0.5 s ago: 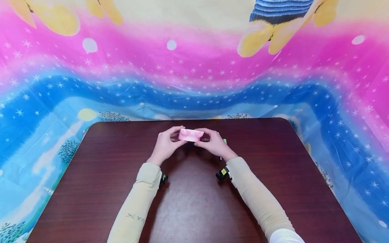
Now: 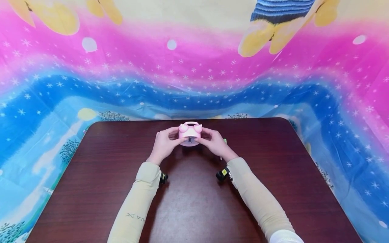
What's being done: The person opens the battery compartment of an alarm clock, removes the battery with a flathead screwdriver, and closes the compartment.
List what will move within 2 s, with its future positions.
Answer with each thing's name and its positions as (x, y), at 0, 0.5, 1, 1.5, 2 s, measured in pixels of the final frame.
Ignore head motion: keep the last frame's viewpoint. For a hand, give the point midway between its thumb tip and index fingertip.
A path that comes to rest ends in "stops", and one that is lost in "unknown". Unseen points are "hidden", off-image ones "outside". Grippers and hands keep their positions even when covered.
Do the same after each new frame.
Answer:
pink twin-bell alarm clock: (190, 135) (190, 139) (191, 141) (191, 146) hidden

